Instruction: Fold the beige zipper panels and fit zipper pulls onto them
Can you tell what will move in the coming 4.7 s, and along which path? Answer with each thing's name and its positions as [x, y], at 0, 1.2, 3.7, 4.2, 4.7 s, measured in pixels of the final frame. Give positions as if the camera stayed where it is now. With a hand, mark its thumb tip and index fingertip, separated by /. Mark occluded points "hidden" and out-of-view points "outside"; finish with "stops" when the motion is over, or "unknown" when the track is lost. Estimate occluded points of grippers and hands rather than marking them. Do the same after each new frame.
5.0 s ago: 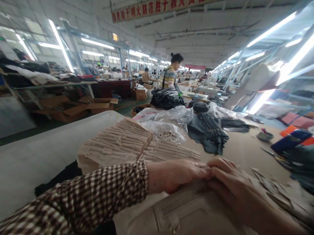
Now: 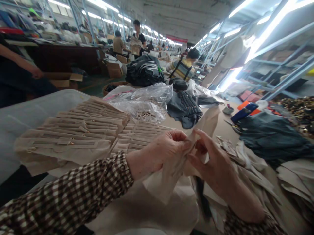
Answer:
beige zipper panel: [178, 163] [166, 222] [147, 193] stops
beige zipper panel: hidden hidden hidden [211, 174] [203, 180]
left hand: [199, 141]/[189, 144] [139, 180]/[123, 189] unknown
right hand: [191, 153]/[196, 131] [176, 193]/[176, 180] unknown

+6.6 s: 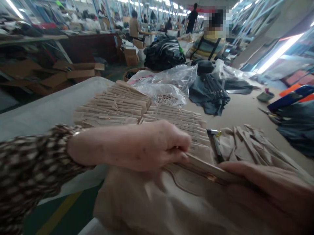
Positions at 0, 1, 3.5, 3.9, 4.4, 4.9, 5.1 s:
beige zipper panel: [189, 199] [176, 174] [153, 166] [153, 166] [153, 166] hidden hidden
beige zipper panel: hidden hidden [238, 167] [201, 138] [199, 145] [196, 190] [171, 183]
left hand: [184, 156]/[174, 160] [166, 167]/[176, 156] [214, 128]/[208, 132] [220, 106]/[210, 111] [221, 99]/[220, 98] [185, 148]/[172, 154] [167, 152]/[158, 152]
right hand: [212, 176]/[213, 179] [184, 153]/[185, 151] unknown

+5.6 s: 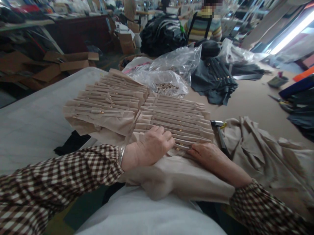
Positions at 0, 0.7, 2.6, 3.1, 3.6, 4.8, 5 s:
beige zipper panel: [174, 173] [169, 168] hidden [169, 151] stops
bunch of beige zipper pulls: hidden hidden hidden hidden [164, 85] [174, 91] [170, 93]
beige zipper pull: hidden hidden hidden hidden hidden [183, 87] [183, 95]
left hand: [170, 147]/[168, 146] [160, 167]/[177, 154] unknown
right hand: [189, 149]/[193, 155] [166, 197]/[163, 191] unknown

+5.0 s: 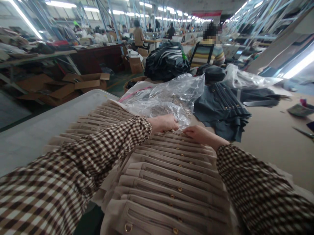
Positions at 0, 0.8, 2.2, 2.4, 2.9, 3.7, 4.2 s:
bunch of beige zipper pulls: [168, 131] [170, 134] [170, 132] [170, 133] [170, 135] [170, 139] [169, 134]
beige zipper pull: hidden hidden [180, 122] [185, 125] [183, 134] [182, 137] hidden
left hand: [179, 130]/[176, 129] [180, 135]/[178, 135] [182, 132]/[179, 132] [183, 130]/[180, 132] [181, 136]/[179, 137] [178, 138]/[176, 140] [180, 129]/[178, 133]
right hand: [185, 131]/[182, 135] [183, 136]/[182, 137] [181, 119]/[183, 121] [189, 118]/[192, 119] [183, 135]/[183, 137] [187, 141]/[184, 142] [175, 134]/[175, 136]

